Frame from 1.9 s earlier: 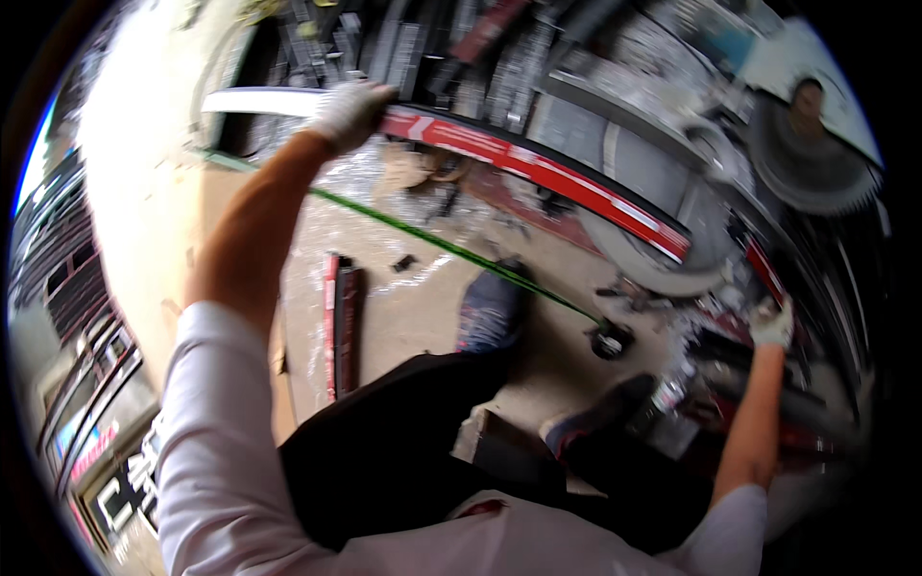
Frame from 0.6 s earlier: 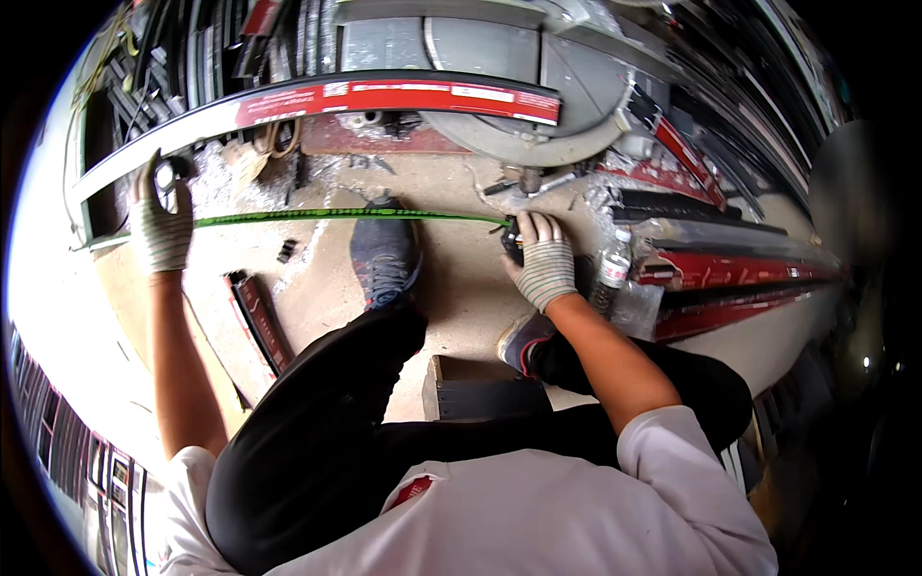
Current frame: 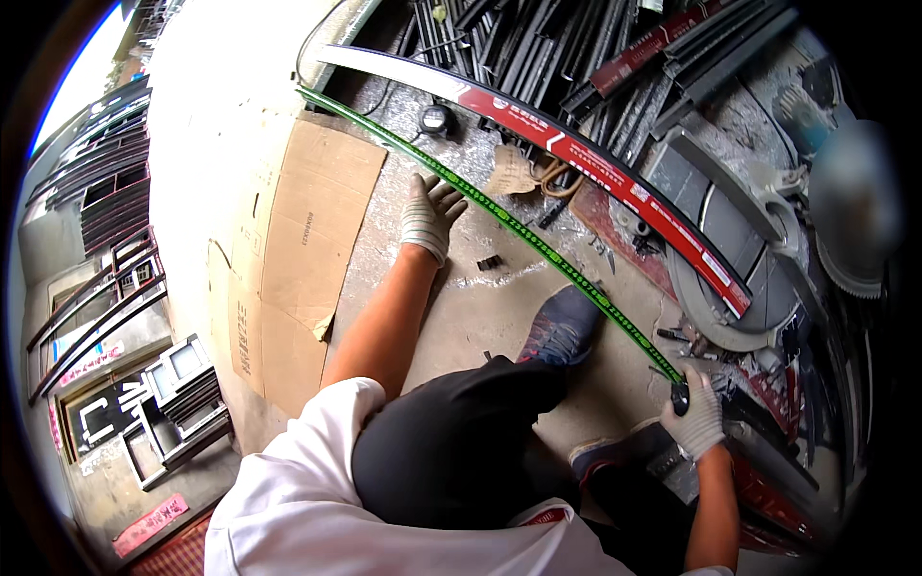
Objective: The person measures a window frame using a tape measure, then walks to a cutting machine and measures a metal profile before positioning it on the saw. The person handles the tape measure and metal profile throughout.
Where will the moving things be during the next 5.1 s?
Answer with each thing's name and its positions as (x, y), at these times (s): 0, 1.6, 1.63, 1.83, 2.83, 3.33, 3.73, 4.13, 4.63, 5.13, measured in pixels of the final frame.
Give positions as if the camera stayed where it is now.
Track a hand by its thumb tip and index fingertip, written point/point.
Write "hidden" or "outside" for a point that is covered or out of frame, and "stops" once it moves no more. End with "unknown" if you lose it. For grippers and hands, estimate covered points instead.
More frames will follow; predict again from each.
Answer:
black tape measure with green blade: (680, 396) (766, 348) (763, 351) (760, 358) (764, 340) stops
long dark metal profiles with red film: (555, 140) (555, 140) (555, 140) (566, 150) (571, 154) (570, 152) (571, 149) (568, 148) stops
left hand: (412, 173)/(441, 175) (487, 117)/(486, 137) (499, 119)/(496, 133) (585, 167)/(593, 126) (588, 178)/(633, 158) (589, 181)/(636, 157) (596, 188)/(634, 158) (590, 180)/(631, 158) stops
right hand: (674, 404)/(689, 365) (756, 354)/(764, 324) (754, 356)/(763, 326) (751, 360)/(760, 333) (751, 336)/(757, 327) (750, 329)/(756, 329) (752, 332)/(755, 339) (750, 332)/(756, 337) (754, 336)/(754, 345) (754, 337)/(754, 350)

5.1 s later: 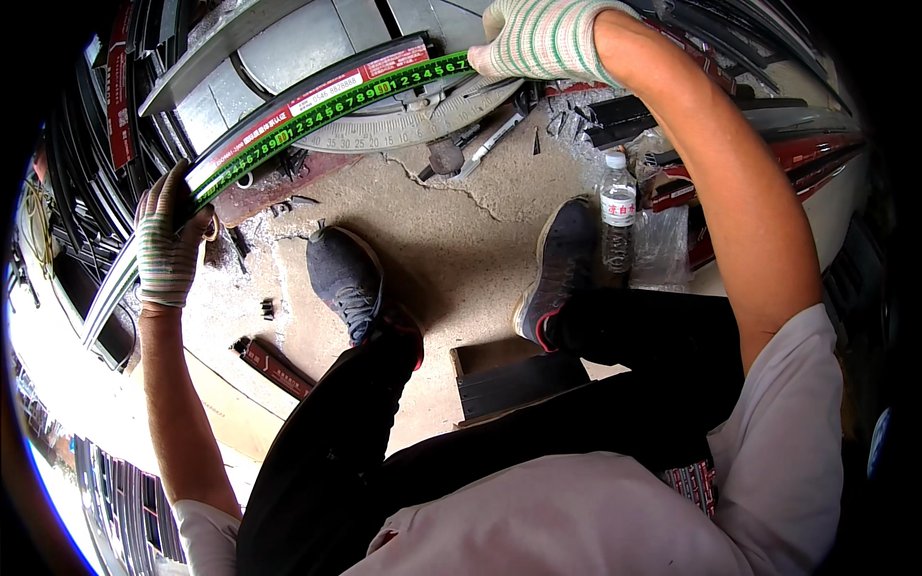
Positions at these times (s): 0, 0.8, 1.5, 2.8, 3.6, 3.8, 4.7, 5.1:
black tape measure with green blade: (497, 50) (494, 50) (532, 43) (506, 48) (495, 48) stops
left hand: (201, 213)/(185, 161) (193, 213)/(186, 162) (216, 200)/(192, 152) (199, 210)/(189, 156) stops
right hand: (488, 63)/(524, 69) (482, 62)/(521, 60) (501, 53)/(528, 45) (486, 64)/(517, 42) (485, 60)/(520, 67) (485, 61)/(518, 75) (489, 51)/(512, 65) (483, 48)/(507, 61)

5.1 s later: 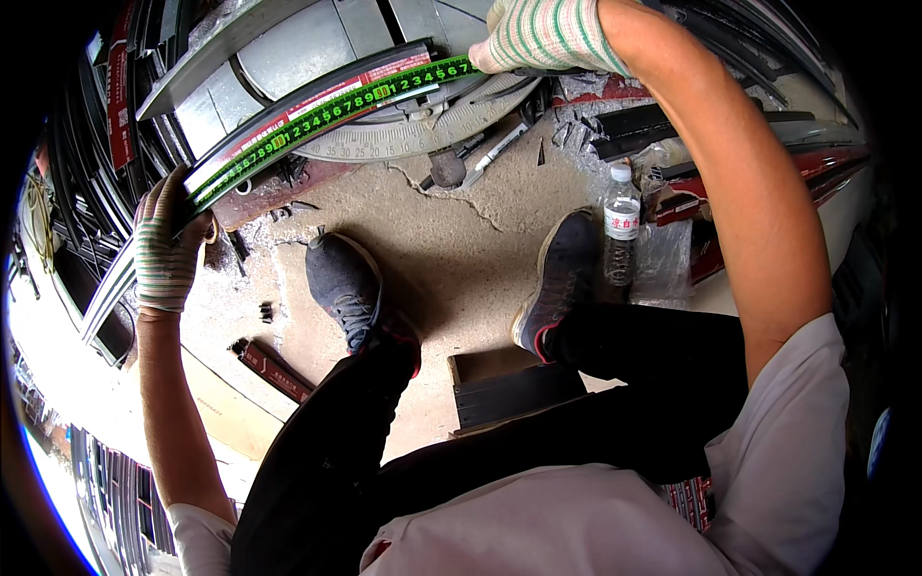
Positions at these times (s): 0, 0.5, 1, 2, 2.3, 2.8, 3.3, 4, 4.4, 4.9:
black tape measure with green blade: (497, 50) (495, 50) (506, 71) (495, 243) (483, 240) (483, 226) (485, 217) hidden hidden (498, 220)
long dark metal profiles with red film: (216, 161) (214, 163) (216, 163) (206, 174) (198, 169) (194, 148) (200, 168) (190, 301) (194, 392) (200, 419)
left hand: (198, 216)/(185, 165) (197, 219)/(184, 168) (196, 217)/(185, 166) (198, 212)/(178, 171) (193, 212)/(187, 177) (164, 193)/(167, 195) (193, 208)/(190, 198) (212, 335)/(174, 270) (165, 394)/(147, 337) (118, 388)/(112, 373)
right hand: (488, 56)/(512, 70) (484, 54)/(512, 71) (487, 79)/(511, 56) (483, 248)/(502, 228) (473, 244)/(494, 228) (472, 229)/(489, 211) (472, 226)/(481, 197) (416, 256)/(387, 191) (376, 438)/(351, 348) (366, 531)/(335, 481)

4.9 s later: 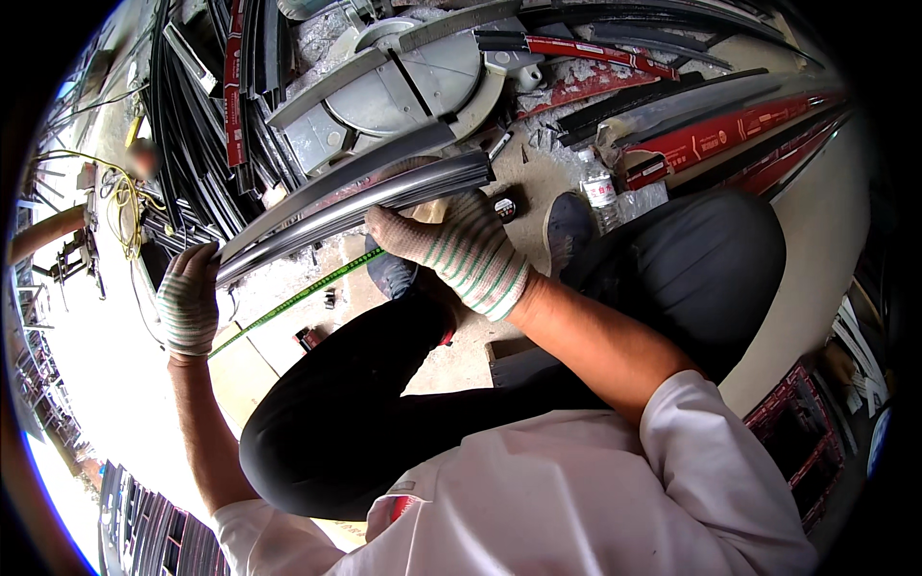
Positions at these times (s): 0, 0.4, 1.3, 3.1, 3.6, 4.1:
left hand: (213, 261)/(215, 246) (189, 272)/(194, 257) (214, 276)/(216, 259) unknown
right hand: (373, 224)/(367, 188) (358, 249)/(366, 199) (364, 244)/(364, 201) unknown

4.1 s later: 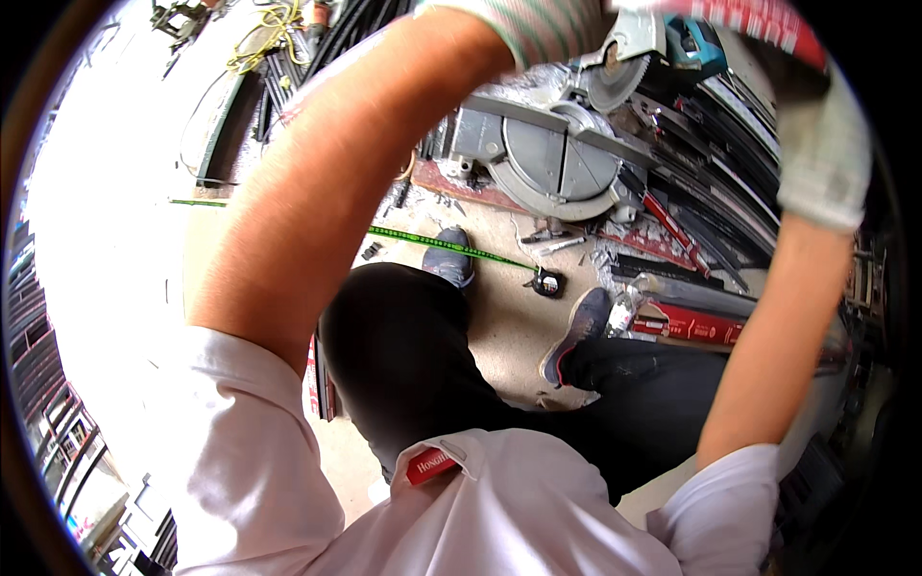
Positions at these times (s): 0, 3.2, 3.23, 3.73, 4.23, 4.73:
black tape measure with green blade: (547, 282) (643, 291) (644, 292) (651, 296) (667, 301) (687, 295)
long dark metal profiles with red film: (634, 9) (344, 218) (344, 219) (348, 216) (353, 218) (343, 199)
left hand: (614, 6)/outside (271, 198)/(315, 185) (271, 197)/(315, 185) (267, 198)/(313, 180) (258, 201)/(311, 180) (184, 187)/(237, 156)
right hand: (812, 68)/(786, 49) (640, 286)/(625, 273) (641, 289)/(627, 275) (647, 297)/(634, 283) (665, 304)/(649, 286) (679, 300)/(666, 270)

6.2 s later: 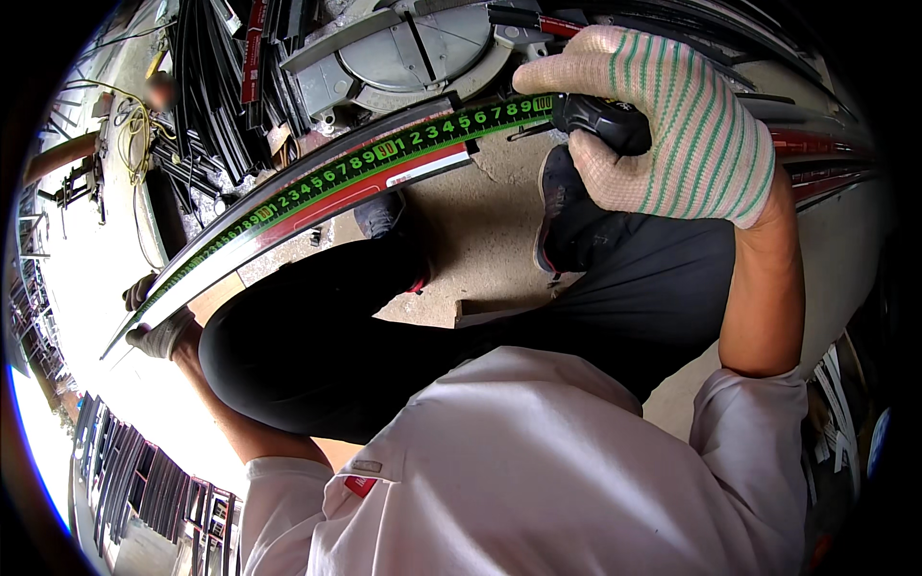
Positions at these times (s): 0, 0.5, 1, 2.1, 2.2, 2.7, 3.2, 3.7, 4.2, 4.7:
black tape measure with green blade: (599, 122) (599, 122) (598, 125) (594, 137) (595, 138) (586, 140) (584, 145) (579, 148) (569, 143) (546, 121)
long dark metal profiles with red film: (230, 242) (228, 244) (230, 244) (230, 262) (229, 264) (232, 268) (234, 269) (236, 271) (238, 269) (240, 278)
left hand: (126, 329)/(130, 306) (128, 328)/(130, 308) (131, 326)/(133, 305) (133, 336)/(130, 310) (134, 337)/(131, 311) (138, 339)/(135, 312) (139, 336)/(138, 307) (141, 336)/(141, 305) (142, 335)/(145, 302) (145, 327)/(152, 291)
right hand: (599, 134)/(526, 80) (595, 134)/(526, 78) (576, 132)/(539, 73) (597, 154)/(512, 93) (598, 150)/(520, 89) (589, 160)/(517, 96) (580, 159)/(513, 94) (580, 164)/(507, 100) (569, 159)/(502, 101) (531, 138)/(495, 102)

